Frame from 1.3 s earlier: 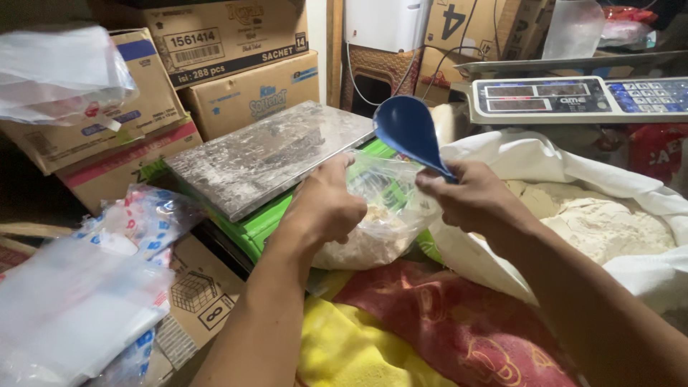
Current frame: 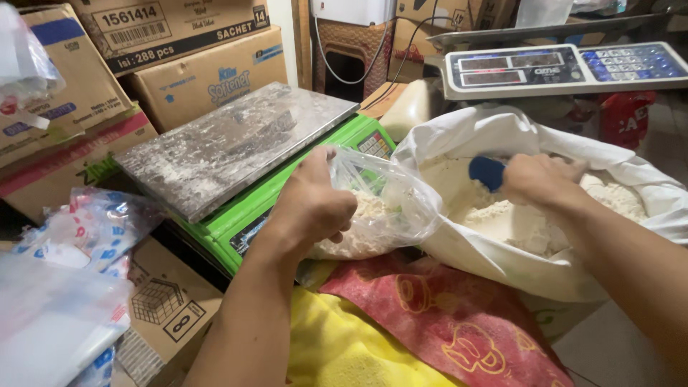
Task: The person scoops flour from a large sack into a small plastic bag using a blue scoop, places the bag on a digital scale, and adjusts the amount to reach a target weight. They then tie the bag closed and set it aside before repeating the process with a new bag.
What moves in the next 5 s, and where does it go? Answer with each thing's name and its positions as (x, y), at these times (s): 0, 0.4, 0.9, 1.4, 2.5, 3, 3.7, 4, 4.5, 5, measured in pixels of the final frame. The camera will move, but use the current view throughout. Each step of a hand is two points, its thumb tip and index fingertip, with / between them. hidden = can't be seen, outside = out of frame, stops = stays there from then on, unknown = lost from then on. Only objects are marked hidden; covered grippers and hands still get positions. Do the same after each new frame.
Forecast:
blue plastic scoop: (490, 173) (456, 176) (463, 198) (483, 190) (398, 178) (353, 175) (476, 108) (541, 168) (496, 192) (471, 217)
small clear plastic bag of flour: (376, 212) (375, 212) (378, 213) (374, 218) (353, 214) (339, 204) (340, 210) (347, 215) (347, 211) (353, 211)
left hand: (344, 202)/(335, 153) (337, 209)/(332, 161) (342, 208)/(336, 163) (346, 200)/(357, 163) (350, 182)/(348, 151) (343, 115)/(342, 112) (365, 161)/(351, 150) (383, 171)/(345, 143) (340, 158)/(334, 122) (332, 155)/(346, 122)
right hand: (522, 190)/(520, 182) (463, 190)/(466, 178) (481, 195)/(467, 192) (529, 189)/(518, 187) (443, 168)/(427, 171) (427, 167)/(404, 164) (554, 111)/(535, 104) (590, 167)/(596, 155) (526, 196)/(533, 189) (481, 205)/(493, 215)

